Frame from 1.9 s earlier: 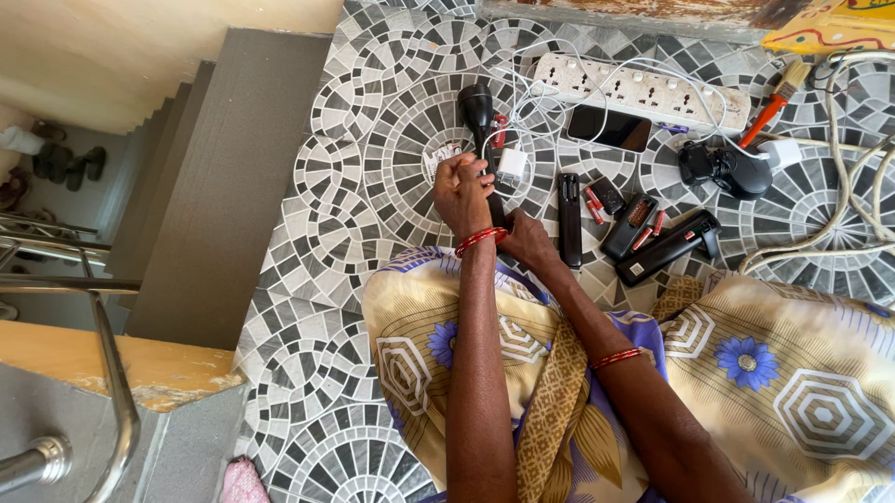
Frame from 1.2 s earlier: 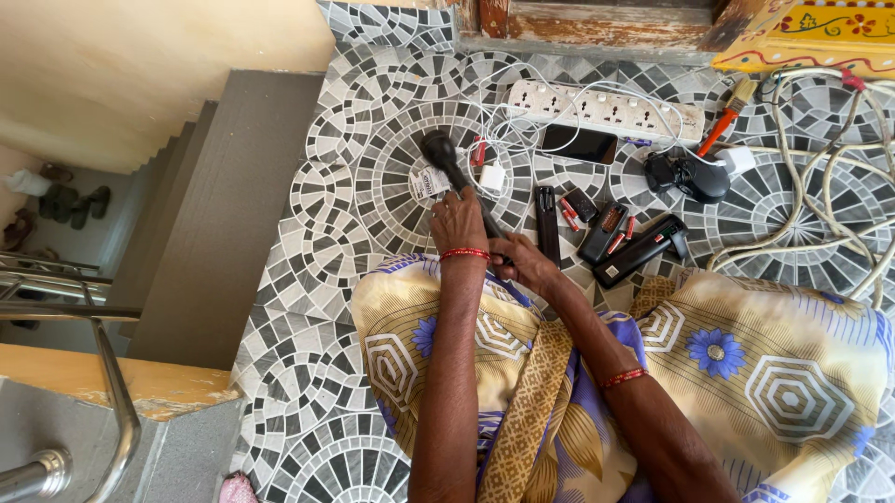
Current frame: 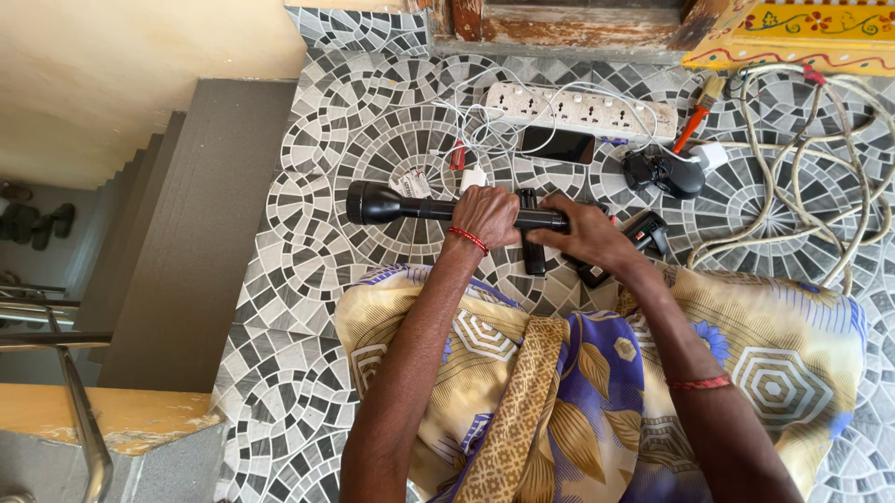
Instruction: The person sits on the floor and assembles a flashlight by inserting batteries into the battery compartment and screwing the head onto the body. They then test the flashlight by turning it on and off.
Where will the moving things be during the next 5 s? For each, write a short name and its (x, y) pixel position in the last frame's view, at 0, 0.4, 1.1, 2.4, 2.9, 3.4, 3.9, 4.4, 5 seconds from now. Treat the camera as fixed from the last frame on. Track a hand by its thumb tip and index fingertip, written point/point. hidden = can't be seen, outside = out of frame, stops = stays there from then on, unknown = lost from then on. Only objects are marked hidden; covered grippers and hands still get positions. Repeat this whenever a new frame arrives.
large black flashlight: (454, 211) (473, 216) (474, 212) (481, 216) (489, 216) (490, 213) (471, 202) (455, 198) (473, 204)
black flashlight tail cap: (562, 221) (574, 214) (574, 224) (584, 233) (590, 231) (592, 226) (580, 226) (639, 222) (577, 276)
left hand: (502, 228)/(498, 225) (513, 228)/(509, 222) (517, 231)/(516, 224) (525, 236)/(528, 224) (533, 237)/(535, 222) (531, 232)/(527, 225) (518, 224)/(514, 217) (506, 211)/(499, 204) (521, 221)/(520, 211)
right hand: (540, 241)/(548, 222) (567, 219)/(567, 205) (583, 218)/(570, 223) (599, 213)/(576, 233) (585, 249)/(588, 217) (582, 246)/(587, 219) (590, 215)/(575, 227) (629, 233)/(631, 209) (573, 289)/(569, 265)

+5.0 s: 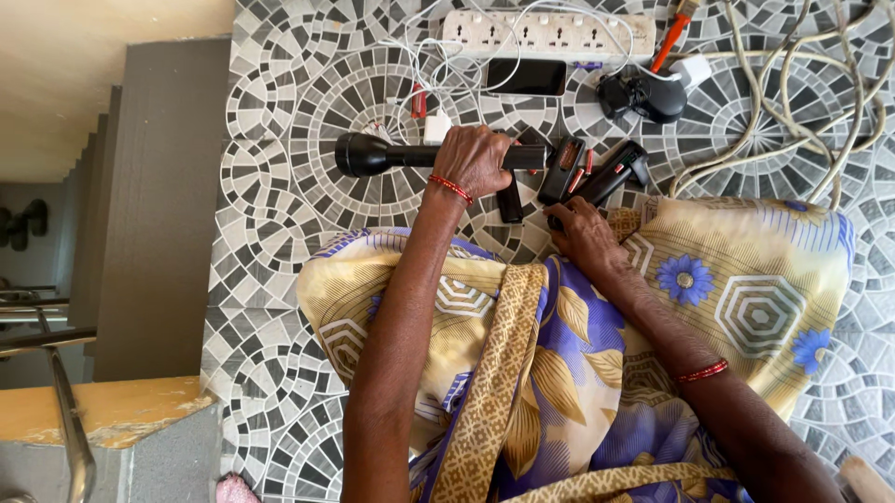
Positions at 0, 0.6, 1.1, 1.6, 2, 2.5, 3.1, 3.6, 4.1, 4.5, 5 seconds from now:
large black flashlight: (441, 155) (454, 158) (471, 124) (393, 120) (424, 121) (411, 114) (410, 111) (427, 121) (440, 101) (464, 108) (469, 114)
black flashlight tail cap: (555, 221) (583, 239) stops
long black battery stick: hidden hidden hidden (577, 151) (564, 116) (542, 53) (558, 57) (555, 83) (541, 99) (547, 108) (562, 109)
left hand: (493, 168)/(491, 158) (503, 179)/(504, 176) (515, 147)/(507, 151) (458, 122)/(458, 119) (484, 112)/(501, 66) (484, 81)/(472, 64) (471, 74)/(458, 79) (484, 86)/(481, 77) (510, 74)/(472, 98) (517, 132)/(495, 119) (520, 158)/(495, 128)
right hand: (554, 234)/(549, 210) (590, 164)/(565, 170) (563, 166)/(547, 170) (614, 155)/(600, 151) (593, 104)/(578, 105) (556, 48)/(558, 40) (559, 73)/(581, 56) (592, 86)/(585, 83) (583, 96)/(574, 90) (595, 103)/(575, 97) (607, 102)/(591, 91)

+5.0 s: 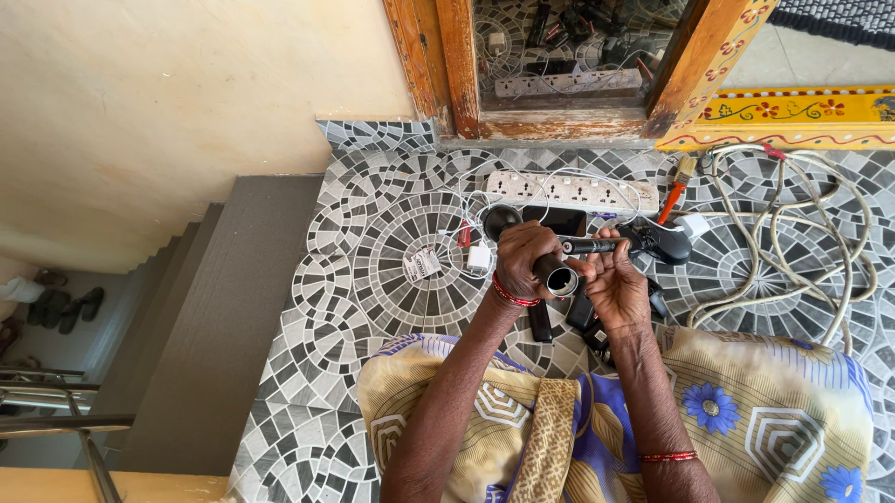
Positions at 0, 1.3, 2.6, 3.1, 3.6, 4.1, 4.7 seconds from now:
large black flashlight: (529, 250) (491, 250) (504, 263) (502, 265) (506, 268) (514, 266) (518, 265)
black flashlight tail cap: (613, 357) (613, 357) (613, 357) (613, 357) (613, 357) (606, 353) (632, 257)
long black battery stick: (590, 246) (646, 238) hidden hidden hidden hidden hidden
left hand: (572, 288)/(545, 261) (539, 246)/(531, 237) (555, 259)/(548, 251) (552, 260)/(546, 255) (559, 270)/(551, 262) (567, 271)/(563, 254) (569, 263)/(564, 254)
right hand: (628, 244)/(613, 234) (672, 239)/(703, 215) (593, 239)/(584, 220) (598, 235)/(583, 219) (598, 329)/(595, 328) (605, 363)/(614, 344) (635, 271)/(634, 239)

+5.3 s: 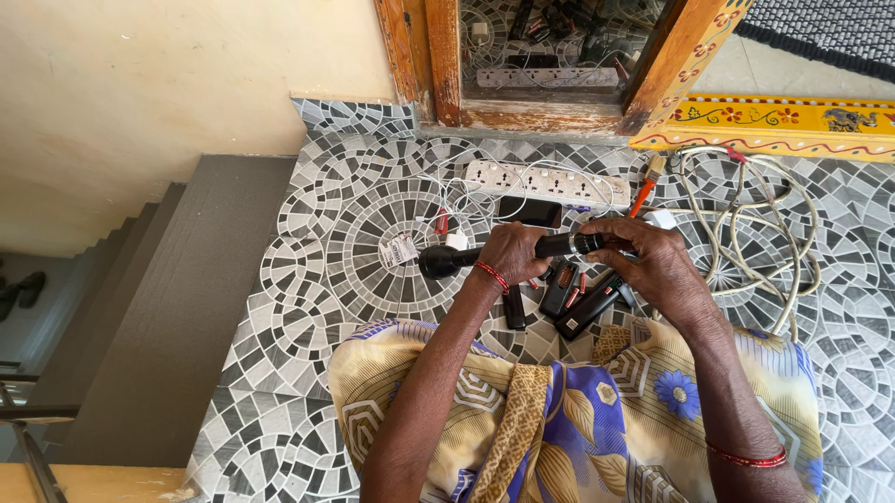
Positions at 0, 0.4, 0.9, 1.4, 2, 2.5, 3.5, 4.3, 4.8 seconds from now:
large black flashlight: (496, 253) (498, 254) (495, 252) (483, 248) (487, 241) (482, 241) (489, 232) (492, 247) (494, 242)
black flashlight tail cap: (592, 243) (595, 239) (598, 229) (602, 245) (605, 265) (574, 249) (578, 218) (602, 222) (593, 218)
left hand: (546, 254)/(544, 250) (551, 251)/(549, 247) (551, 252)/(538, 249) (529, 239)/(525, 246) (532, 244)/(528, 250) (527, 245)/(521, 238) (530, 239)/(526, 233) (521, 240)/(523, 233) (518, 246)/(525, 233)
right hand: (591, 260)/(584, 226) (597, 257)/(589, 225) (599, 258)/(592, 224) (596, 250)/(594, 236) (602, 241)/(600, 274) (582, 255)/(587, 226) (561, 242)/(564, 223) (566, 238)/(561, 226) (590, 243)/(587, 226)

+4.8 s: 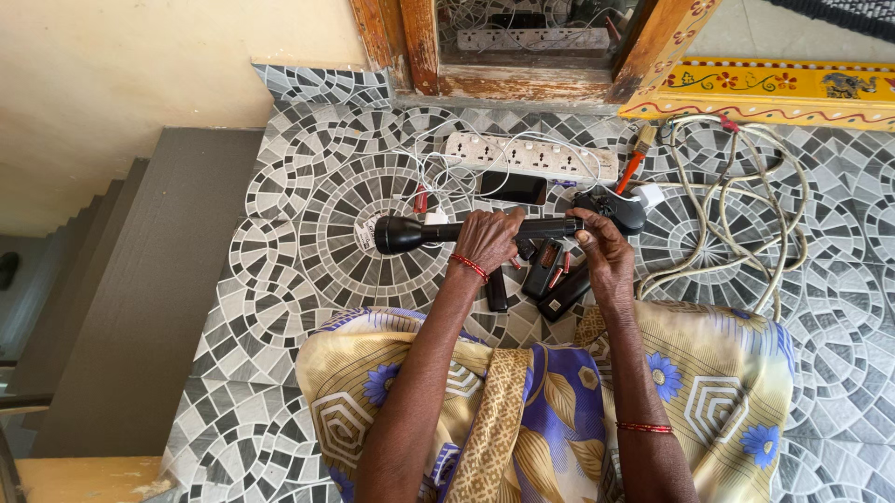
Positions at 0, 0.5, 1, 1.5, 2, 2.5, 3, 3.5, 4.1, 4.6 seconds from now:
large black flashlight: (478, 231) (475, 213) (466, 181) (442, 213) (448, 216) (450, 218) (453, 201) (453, 205) (456, 187) (461, 188)
black flashlight tail cap: (578, 225) (566, 224) (555, 224) (543, 224) (545, 233) (546, 236) (541, 254) (543, 256) (534, 263) (533, 264)
left hand: (504, 234)/(511, 220) (514, 222)/(514, 228) (482, 166)/(449, 177) (440, 185)/(441, 206) (457, 186)/(460, 208) (455, 190)/(456, 212) (473, 183)/(468, 202) (470, 185)/(467, 201) (484, 182)/(476, 200) (487, 182)/(477, 200)
right hand: (577, 233)/(575, 214) (534, 255)/(554, 236) (535, 238)/(550, 222) (550, 219)/(556, 223) (557, 214)/(553, 243) (542, 245)/(551, 236) (543, 250)/(543, 267) (526, 256)/(544, 246) (543, 244)/(522, 273) (522, 265)/(535, 266)

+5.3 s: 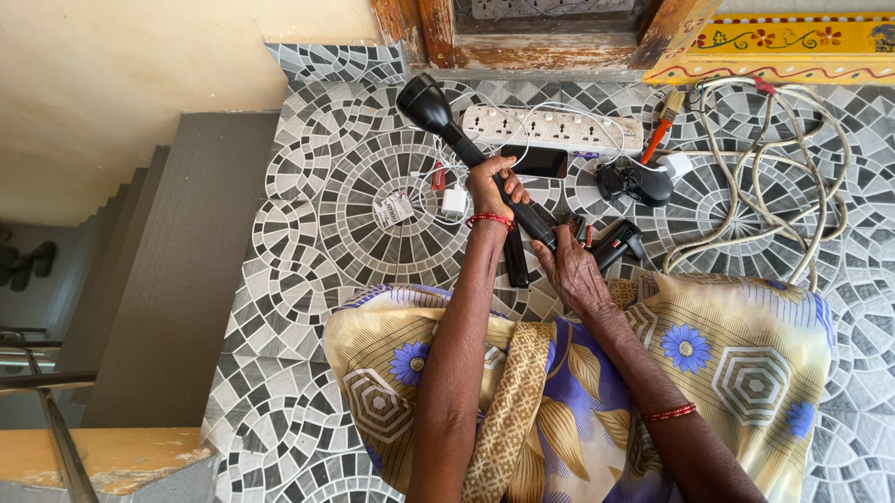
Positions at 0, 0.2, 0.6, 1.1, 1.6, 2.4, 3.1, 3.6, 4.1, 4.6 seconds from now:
large black flashlight: (480, 165) (483, 157) (483, 162) (496, 165) (492, 168) (493, 166) (494, 165) (499, 164) (486, 165) (494, 160)
black flashlight tail cap: (554, 245) (548, 242) (552, 243) (551, 259) (553, 251) (549, 253) (549, 253) (547, 260) (544, 248) (533, 257)
left hand: (508, 156)/(497, 174) (515, 155)/(501, 174) (511, 158)/(499, 176) (523, 162)/(511, 179) (518, 163)/(506, 179) (520, 162)/(508, 179) (522, 164)/(510, 179) (524, 164)/(512, 180) (519, 162)/(513, 185) (527, 166)/(517, 185)
right hand: (535, 241)/(554, 238) (543, 239)/(545, 254) (541, 243)/(545, 248) (556, 236)/(540, 263) (537, 247)/(555, 240) (532, 251)/(552, 245) (535, 250)/(546, 256) (559, 235)/(539, 265) (524, 251)/(541, 246) (522, 254)/(529, 274)

